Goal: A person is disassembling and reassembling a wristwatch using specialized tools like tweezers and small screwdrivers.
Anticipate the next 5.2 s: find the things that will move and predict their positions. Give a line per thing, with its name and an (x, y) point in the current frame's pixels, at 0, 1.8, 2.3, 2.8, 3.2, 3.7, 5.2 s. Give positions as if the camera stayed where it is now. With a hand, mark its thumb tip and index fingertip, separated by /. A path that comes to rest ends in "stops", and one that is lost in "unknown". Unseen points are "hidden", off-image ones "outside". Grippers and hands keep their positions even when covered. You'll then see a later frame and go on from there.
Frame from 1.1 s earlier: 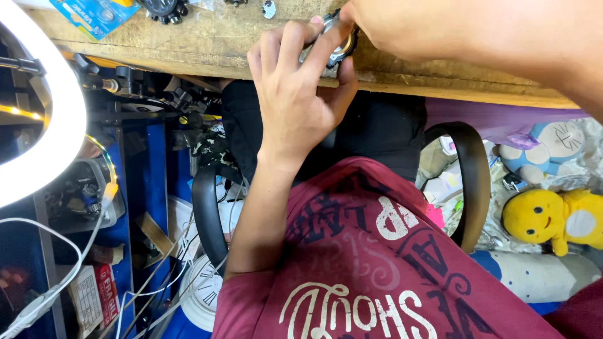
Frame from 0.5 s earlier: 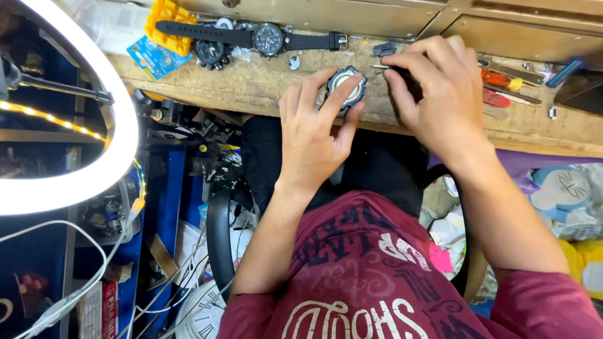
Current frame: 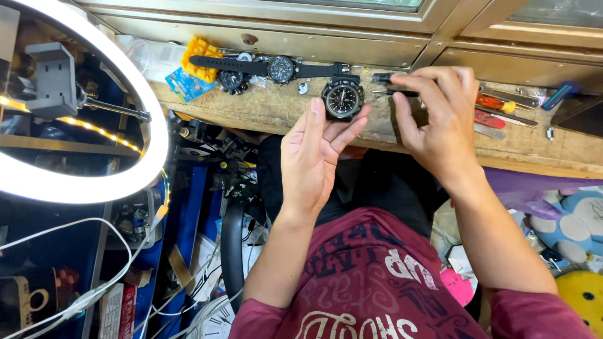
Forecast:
strapless black watch case: (343, 99) (386, 121) hidden hidden hidden hidden hidden
wristwatch with black strap: (281, 69) (281, 69) (281, 69) (278, 68) (285, 53) (332, 75) (350, 126)
left hand: (317, 105)/(346, 97) (361, 123)/(373, 90) (266, 88)/(255, 74) (259, 79)/(263, 59) (264, 55)/(268, 49) (300, 82)/(307, 78) (346, 112)/(355, 113)
right hand: (398, 90)/(393, 79) (406, 115)/(399, 93) unknown

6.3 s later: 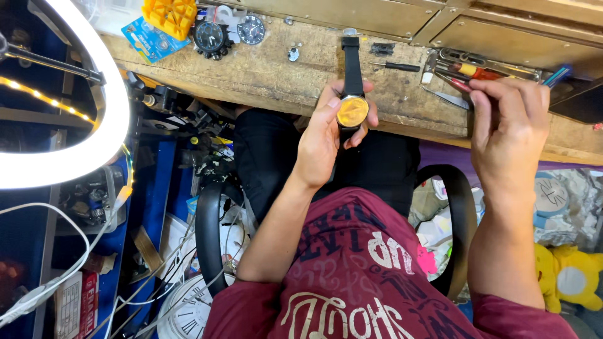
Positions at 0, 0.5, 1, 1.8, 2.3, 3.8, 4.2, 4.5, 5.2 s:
wristwatch with black strap: (352, 111) (366, 118) (386, 123) (372, 119) (384, 124) (378, 159) stops
red-handled case knife: (460, 85) (460, 89) (512, 91) (411, 124) (418, 139) hidden hidden hidden hidden
round metal case back: (352, 111) (367, 118) (386, 123) (373, 119) hidden (374, 162) stops
left hand: (337, 99)/(367, 91) (359, 112)/(379, 97) (377, 115)/(403, 102) (360, 104)/(383, 103) (384, 114)/(391, 113) (395, 149)/(383, 162) (394, 143)/(385, 156) (390, 146)/(382, 157) (399, 148)/(384, 159)
right hand: (478, 88)/(475, 84) (488, 85)/(479, 82) (538, 95)/(531, 68) (398, 117)/(399, 111) (406, 128)/(409, 125) (395, 164)/(384, 171) (400, 163)/(392, 168) (392, 166)/(388, 168) (395, 163)/(385, 175)

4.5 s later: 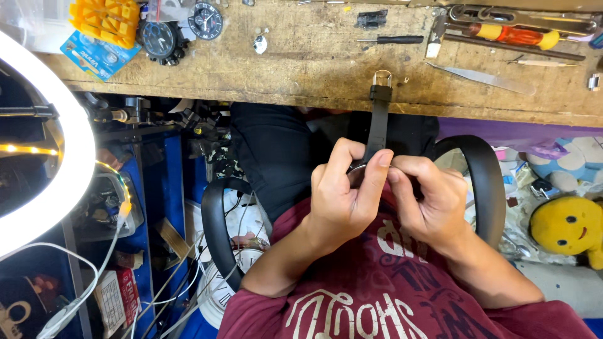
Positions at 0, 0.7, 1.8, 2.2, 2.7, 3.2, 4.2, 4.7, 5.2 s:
wristwatch with black strap: (366, 171) (367, 174) (369, 173) (335, 162) (331, 157) (333, 157) (327, 157) (328, 154) (328, 150)
red-handled case knife: hidden hidden hidden (507, 64) (491, 56) (501, 56) (521, 40) (494, 62) (526, 61)
round metal case back: (359, 174) (362, 176) (364, 175) (334, 164) (330, 159) (331, 159) (326, 159) (327, 155) (327, 152)
red and yellow screwdriver: (516, 36) (516, 36) (516, 36) (516, 36) (517, 27) hidden hidden hidden (503, 52)
small hammer: (436, 38) (436, 38) (436, 38) (436, 38) (436, 38) (441, 72) stops
left hand: (383, 157)/(375, 169) (394, 159)/(377, 172) (393, 158)/(378, 170) (361, 146)/(348, 148) (357, 141)/(345, 144) (359, 143)/(347, 143) (353, 143)/(343, 140) (354, 140)/(345, 137) (352, 137)/(346, 133)
right hand: (392, 169)/(388, 172) (394, 169)/(382, 184) (397, 170)/(392, 170) (502, 56)/(492, 45) (485, 51)/(481, 31) (499, 51)/(483, 30) (506, 34)/(496, 27) (498, 69)/(472, 30) (517, 62)/(496, 26)

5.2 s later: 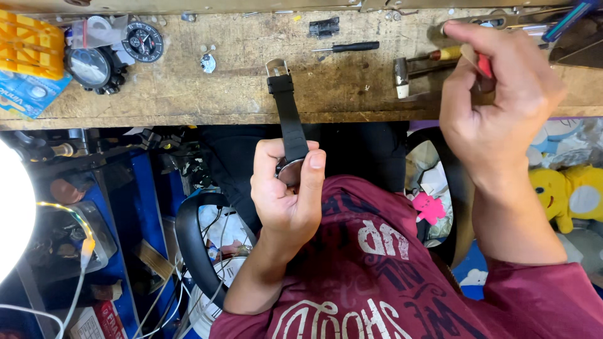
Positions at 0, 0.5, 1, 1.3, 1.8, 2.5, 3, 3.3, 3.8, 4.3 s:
wristwatch with black strap: (294, 170) (307, 162) (310, 170) (313, 173) (315, 174) (321, 175) (314, 175) (310, 178) (307, 177) (306, 174)
red-handled case knife: (481, 64) (358, 164) (345, 165) (345, 168) hidden hidden hidden hidden hidden hidden
round metal case back: (293, 172) (308, 163) (310, 171) (310, 175) (312, 176) (318, 177) (311, 177) (308, 181) (304, 179) (304, 176)
red and yellow screwdriver: (459, 53) (476, 49) stops
left hand: (317, 155)/(311, 150) (286, 156)/(316, 141) (305, 167)/(325, 149) (326, 169)/(328, 154) (328, 164)/(326, 151) (333, 166)/(333, 159) (330, 161)/(324, 161) (328, 162)/(320, 167) (320, 165)/(313, 167) (320, 165)/(315, 168)
right hand: (473, 65)/(448, 30) (371, 166)/(365, 151) (351, 165)/(341, 161) (348, 169)/(339, 164) (348, 165)/(336, 159) (349, 172)/(342, 169) (348, 168)/(344, 164) (346, 168)/(340, 164) (343, 166)/(338, 162) (343, 162)/(336, 161)

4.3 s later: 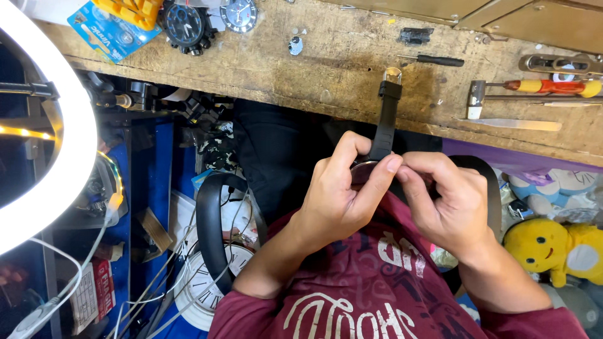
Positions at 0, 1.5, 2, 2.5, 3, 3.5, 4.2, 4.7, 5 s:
wristwatch with black strap: (370, 170) (394, 108) (394, 111) (395, 113) (402, 112) (401, 116) (411, 115) (416, 114) (411, 108)
round metal case back: (367, 172) (390, 112) (390, 116) (391, 117) (396, 114) (394, 119) (409, 115) (412, 115) (409, 110)
left hand: (389, 165)/(379, 166) (415, 107)/(396, 100) (417, 108)/(396, 105) (417, 112)/(398, 105) (420, 109)/(406, 105) (419, 112)/(403, 111) (399, 98)/(399, 118) (407, 97)/(404, 116) (398, 93)/(400, 110)
right hand: (401, 168)/(395, 165) (438, 93)/(435, 106) (439, 94)/(434, 106) (437, 98)/(434, 113) (448, 100)/(442, 107) (443, 105)/(437, 111) (436, 102)/(432, 111) (439, 101)/(432, 113) (415, 122)/(444, 103)

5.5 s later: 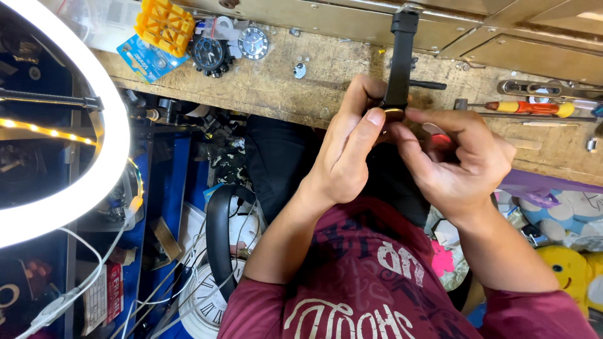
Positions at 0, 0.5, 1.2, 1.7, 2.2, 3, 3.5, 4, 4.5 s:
wristwatch with black strap: (389, 116) (384, 113) (339, 141) (316, 149) (330, 162) (353, 139) (376, 129) (388, 121) (388, 120)
red-handled case knife: (440, 139) (463, 153) (540, 112) (536, 121) (513, 102) (533, 104) stops
round metal case back: (391, 119) (402, 134) (500, 83) (480, 81) stops
metal tweezers: (524, 144) (524, 144) (524, 144) (524, 144) (524, 144) (489, 151) (450, 172) (450, 158) (429, 141)
left hand: (376, 110)/(396, 105) (365, 108)/(399, 94) (332, 145)/(352, 107) (312, 157)/(320, 117) (333, 170)/(338, 134) (356, 148)/(359, 112) (378, 139)/(380, 110) (358, 127)/(357, 112) (336, 115)/(309, 109)
right hand: (399, 124)/(418, 118) (418, 141)/(438, 135) (509, 100)/(517, 94) (562, 133)/(556, 115) (523, 101)/(524, 88) (494, 139)/(498, 133) (399, 183)/(426, 146) (420, 150)/(429, 125) (421, 132)/(418, 110)

